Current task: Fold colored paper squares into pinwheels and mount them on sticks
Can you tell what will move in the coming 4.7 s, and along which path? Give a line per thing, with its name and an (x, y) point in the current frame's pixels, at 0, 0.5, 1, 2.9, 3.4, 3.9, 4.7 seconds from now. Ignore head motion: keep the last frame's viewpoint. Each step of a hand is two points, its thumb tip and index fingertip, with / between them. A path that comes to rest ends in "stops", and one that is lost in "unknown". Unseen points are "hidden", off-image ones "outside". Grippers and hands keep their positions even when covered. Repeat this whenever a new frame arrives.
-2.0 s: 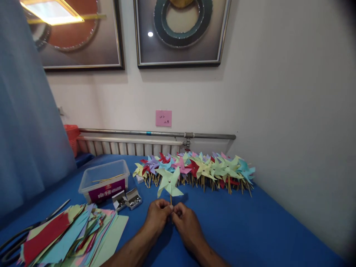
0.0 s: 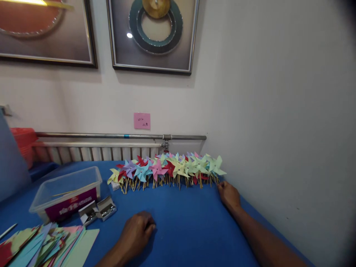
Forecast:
red paper square: (4, 254) hidden hidden hidden hidden (50, 219) (153, 208)
right hand: (219, 184)/(217, 186) (220, 183)/(219, 185) (221, 183)/(219, 184) (133, 236)/(140, 248) (135, 235)/(142, 245) (136, 229)/(142, 241) (158, 201)/(157, 203)

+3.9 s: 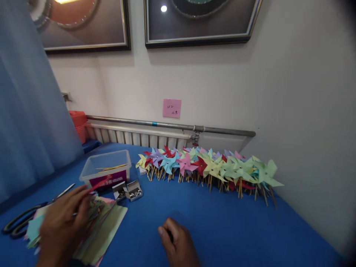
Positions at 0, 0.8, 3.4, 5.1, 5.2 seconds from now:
red paper square: (92, 190) (181, 211) (186, 211) stops
left hand: (98, 197)/(100, 193) (171, 186)/(175, 198) (177, 206)/(182, 199) (172, 203)/(183, 206) (173, 205)/(184, 205)
right hand: (160, 225)/(166, 240) (186, 202)/(183, 202) (185, 201)/(187, 201) (186, 200)/(183, 201) (184, 201)/(185, 198)

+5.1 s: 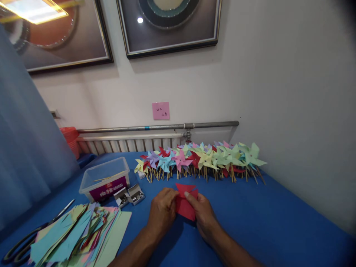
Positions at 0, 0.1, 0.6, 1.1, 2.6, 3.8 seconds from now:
left hand: (173, 197)/(183, 197) (174, 198)/(183, 197) (181, 197)/(176, 200) (177, 192)/(172, 198) (179, 197)/(173, 201) (179, 198)/(173, 201)

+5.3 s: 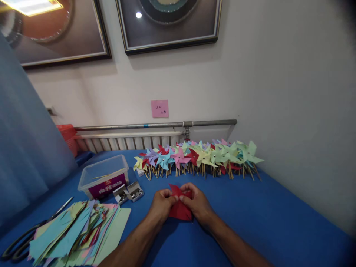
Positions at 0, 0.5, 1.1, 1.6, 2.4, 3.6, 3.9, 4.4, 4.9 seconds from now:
red paper square: (180, 203) (180, 201) (179, 200) (179, 199) (177, 198) stops
left hand: (181, 196)/(173, 199) (181, 194)/(174, 197) (180, 192)/(173, 196) (177, 188)/(171, 196) (177, 192)/(174, 194) stops
right hand: (180, 197)/(181, 191) (181, 190)/(184, 184) (178, 193)/(182, 186) (180, 192)/(183, 187) (181, 189)/(180, 188) (180, 191)/(182, 197) stops

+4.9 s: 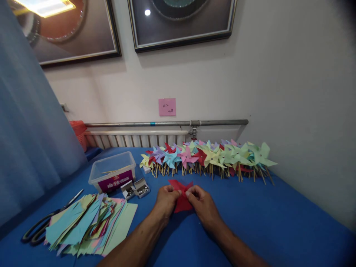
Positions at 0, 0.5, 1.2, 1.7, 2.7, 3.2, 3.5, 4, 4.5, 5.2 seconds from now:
red paper square: (182, 196) (184, 197) (184, 198) (184, 200) (175, 190) (178, 190) stops
left hand: (185, 191)/(181, 193) (185, 191)/(180, 194) (185, 192)/(180, 194) (186, 195)/(181, 196) (177, 186)/(171, 188) (181, 188)/(176, 191) stops
right hand: (187, 191)/(188, 197) (186, 192)/(187, 191) (186, 192)/(187, 183) (185, 194)/(185, 187) (183, 201)/(177, 197) (185, 193)/(185, 201) (185, 195)/(186, 203) (185, 196)/(186, 203) (185, 196)/(186, 204) (184, 191)/(188, 195)

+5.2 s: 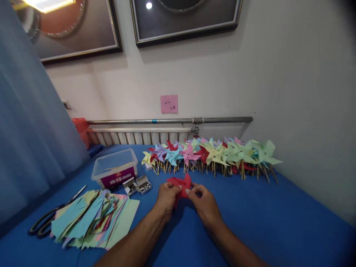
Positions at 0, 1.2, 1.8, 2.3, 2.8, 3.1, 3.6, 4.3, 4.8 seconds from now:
red paper square: (182, 187) (189, 192) (189, 193) (188, 192) (187, 192) (188, 190) (194, 186) (191, 191) (191, 190)
left hand: (185, 185)/(180, 189) (191, 194)/(185, 193) (190, 195)/(187, 193) (191, 193)/(186, 193) (189, 192)/(186, 193) (182, 184)/(179, 187) (146, 185)/(147, 186) (147, 184)/(147, 187) (146, 183)/(145, 183)

